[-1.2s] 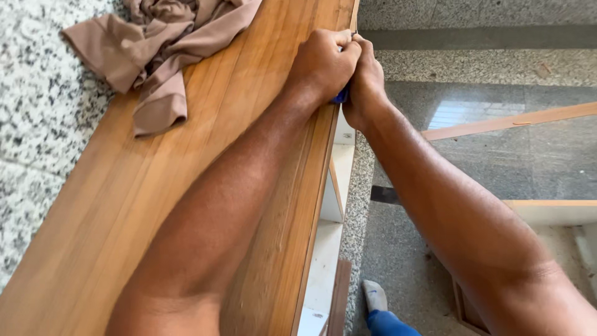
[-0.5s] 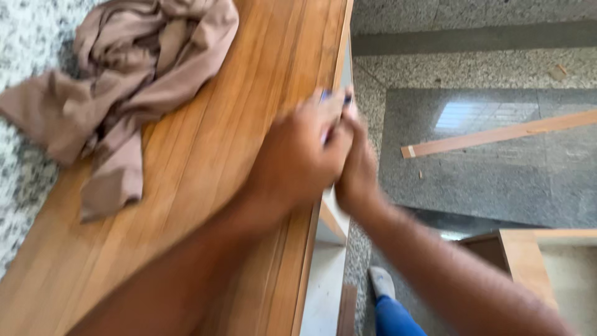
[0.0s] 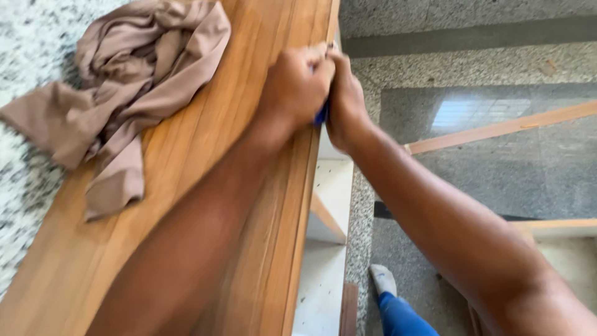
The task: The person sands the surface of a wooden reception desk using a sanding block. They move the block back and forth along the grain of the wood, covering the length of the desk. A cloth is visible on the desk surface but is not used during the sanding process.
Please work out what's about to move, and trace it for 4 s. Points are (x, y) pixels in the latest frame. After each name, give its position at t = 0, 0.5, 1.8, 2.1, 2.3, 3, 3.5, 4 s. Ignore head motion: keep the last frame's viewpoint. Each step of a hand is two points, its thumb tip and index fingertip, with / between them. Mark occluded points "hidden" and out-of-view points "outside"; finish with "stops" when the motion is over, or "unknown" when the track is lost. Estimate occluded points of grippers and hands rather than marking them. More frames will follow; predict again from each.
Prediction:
blue sanding block: (323, 93) (292, 219) (325, 67) (331, 80) (296, 220) (321, 98) (257, 326) (322, 40)
left hand: (333, 53)/(332, 41) (297, 230)/(305, 192) (330, 26)/(333, 31) unknown
right hand: (334, 47)/(309, 58) (317, 202)/(320, 165) (349, 24)/(324, 38) (344, 33)/(316, 43) (322, 203)/(301, 193) (346, 52)/(317, 62) (283, 309)/(303, 242) outside/(318, 10)

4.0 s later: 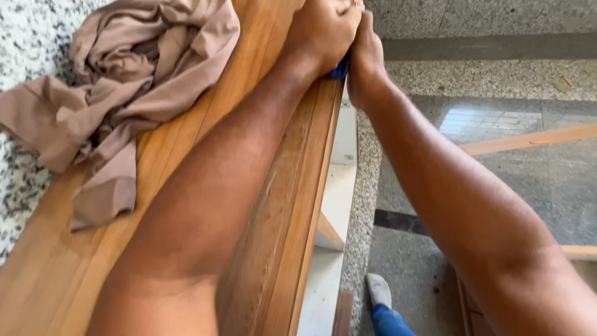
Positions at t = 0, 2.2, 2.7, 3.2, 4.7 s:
blue sanding block: (341, 58) (335, 114) hidden hidden outside
left hand: (357, 11)/(351, 29) (348, 68)/(344, 83) unknown
right hand: (367, 11)/(338, 24) (358, 86)/(343, 70) outside (347, 329)/(331, 271) outside

